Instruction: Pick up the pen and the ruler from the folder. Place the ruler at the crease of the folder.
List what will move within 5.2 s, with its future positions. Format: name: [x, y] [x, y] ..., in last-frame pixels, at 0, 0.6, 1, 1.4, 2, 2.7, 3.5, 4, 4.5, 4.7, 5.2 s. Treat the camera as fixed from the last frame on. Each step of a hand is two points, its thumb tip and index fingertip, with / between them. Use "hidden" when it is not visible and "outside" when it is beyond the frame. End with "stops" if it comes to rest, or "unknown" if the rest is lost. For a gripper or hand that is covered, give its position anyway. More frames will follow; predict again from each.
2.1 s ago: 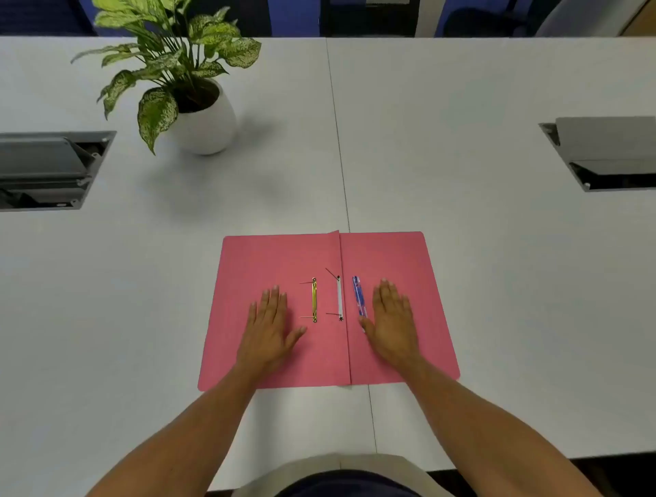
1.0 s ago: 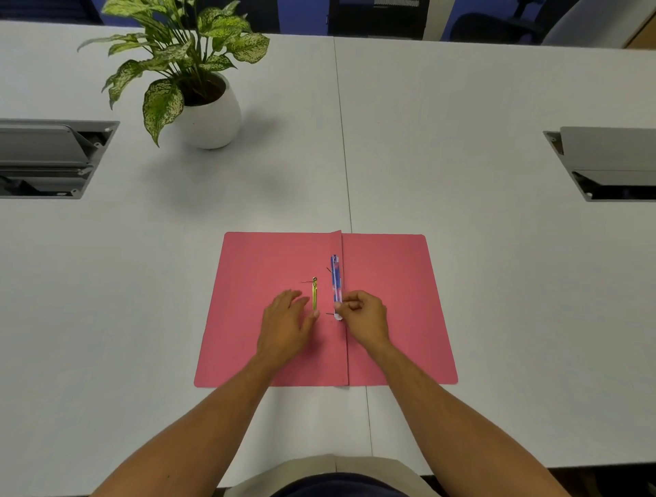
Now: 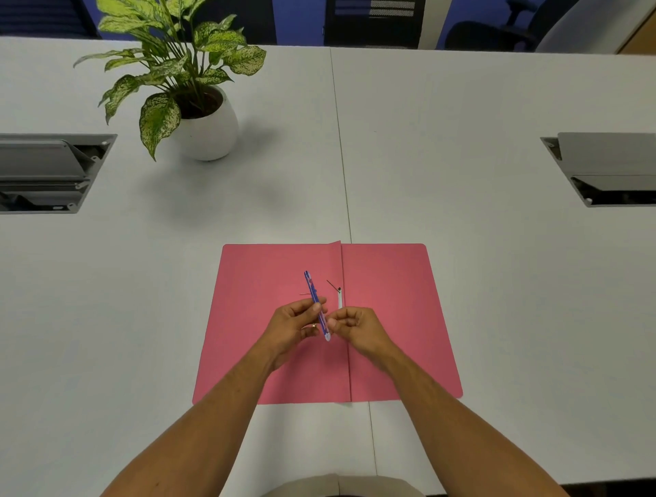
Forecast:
blue and gold metal fastener strip: [318, 305] [317, 312] [320, 310] [321, 306] [324, 308] [329, 309] [334, 305] [336, 305] [338, 310] stops
left hand: [320, 308]/[327, 302] [323, 314]/[323, 311] [327, 312]/[327, 311] [330, 307]/[326, 311] [333, 309]/[323, 315] [340, 311]/[328, 314] [331, 304]/[335, 308] [334, 304]/[337, 307] [339, 308]/[336, 312] [342, 310]/[336, 314] [341, 314]/[337, 312]
right hand: [328, 322]/[327, 320] [334, 331]/[330, 330] [332, 330]/[330, 331] [334, 332]/[331, 333] [335, 328]/[333, 330] [340, 331]/[331, 329] [340, 287]/[332, 284] [339, 290]/[331, 290] [344, 302]/[340, 292] [348, 307]/[342, 296] [353, 310]/[344, 301]

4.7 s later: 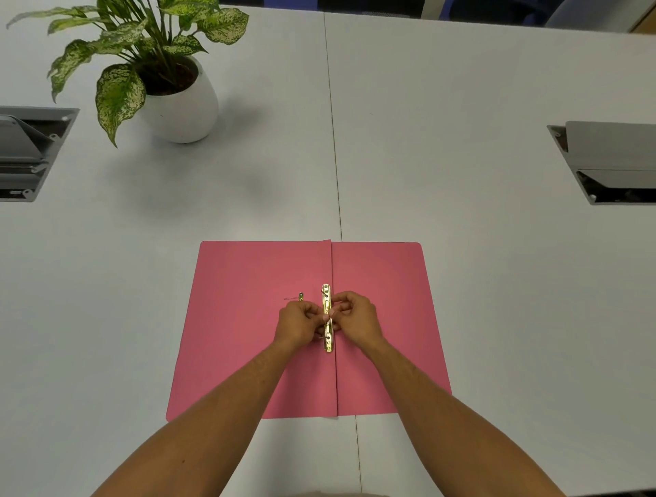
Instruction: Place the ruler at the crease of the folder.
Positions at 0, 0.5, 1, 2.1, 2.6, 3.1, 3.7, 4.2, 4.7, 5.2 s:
left hand: [330, 317]/[323, 320] [329, 321]/[324, 319] [324, 321]/[323, 321] [327, 320]/[322, 324] [326, 319]/[323, 323] [327, 319]/[323, 324] [326, 344]/[323, 345] [323, 348]/[321, 350] [326, 352]/[325, 356] [326, 357]/[331, 359]
right hand: [336, 314]/[330, 302] [342, 316]/[332, 307] [333, 296]/[327, 296] [329, 293]/[329, 288] [335, 298]/[329, 287] [332, 332]/[328, 320] [332, 334]/[329, 315] [327, 339]/[328, 316] stops

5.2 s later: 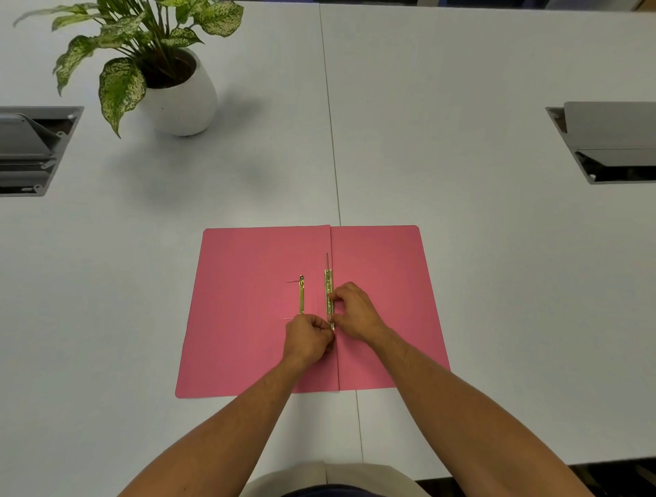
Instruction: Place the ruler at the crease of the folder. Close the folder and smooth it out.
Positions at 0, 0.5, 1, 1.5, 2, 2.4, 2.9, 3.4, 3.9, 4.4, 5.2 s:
pink folder: [314, 307] [314, 307] [314, 307] [314, 307] [314, 307] [315, 308] [344, 297] [344, 293] [317, 294] [357, 283] [338, 299]
blue and gold metal fastener strip: [329, 300] [330, 299] [330, 299] [329, 300] [329, 299] [330, 298] [360, 287] [360, 285] [308, 287] hidden hidden
left hand: [326, 335]/[331, 337] [330, 334]/[331, 333] [334, 336]/[335, 330] [325, 333]/[327, 332] [272, 318]/[275, 315] [264, 312]/[223, 300] [264, 304]/[223, 293] [233, 260]/[234, 266] [230, 205]/[244, 235] [329, 287]/[314, 288] [285, 303]/[283, 297]
right hand: [330, 319]/[329, 297] [329, 319]/[328, 298] [329, 318]/[329, 298] [328, 319]/[329, 298] [331, 318]/[328, 298] [335, 317]/[335, 291] [366, 306]/[361, 290] [374, 303]/[366, 286] [302, 302]/[305, 289] [418, 225]/[378, 232] [376, 287]/[392, 280]

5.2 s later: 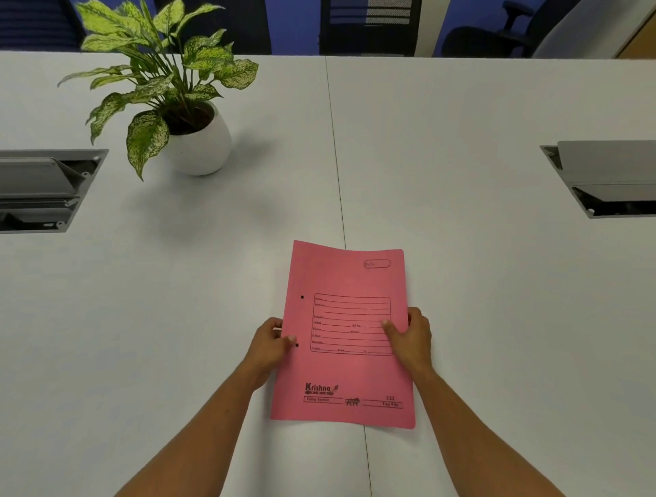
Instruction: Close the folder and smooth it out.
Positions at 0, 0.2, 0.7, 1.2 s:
pink folder: [345, 334] [338, 320] [298, 259] [284, 230]
left hand: [293, 338]/[291, 332] [284, 328]/[283, 322] [250, 270]/[248, 261] [238, 235]/[245, 226]
right hand: [383, 322]/[399, 314] [376, 309]/[391, 301] [340, 267]/[354, 246] [320, 239]/[327, 223]

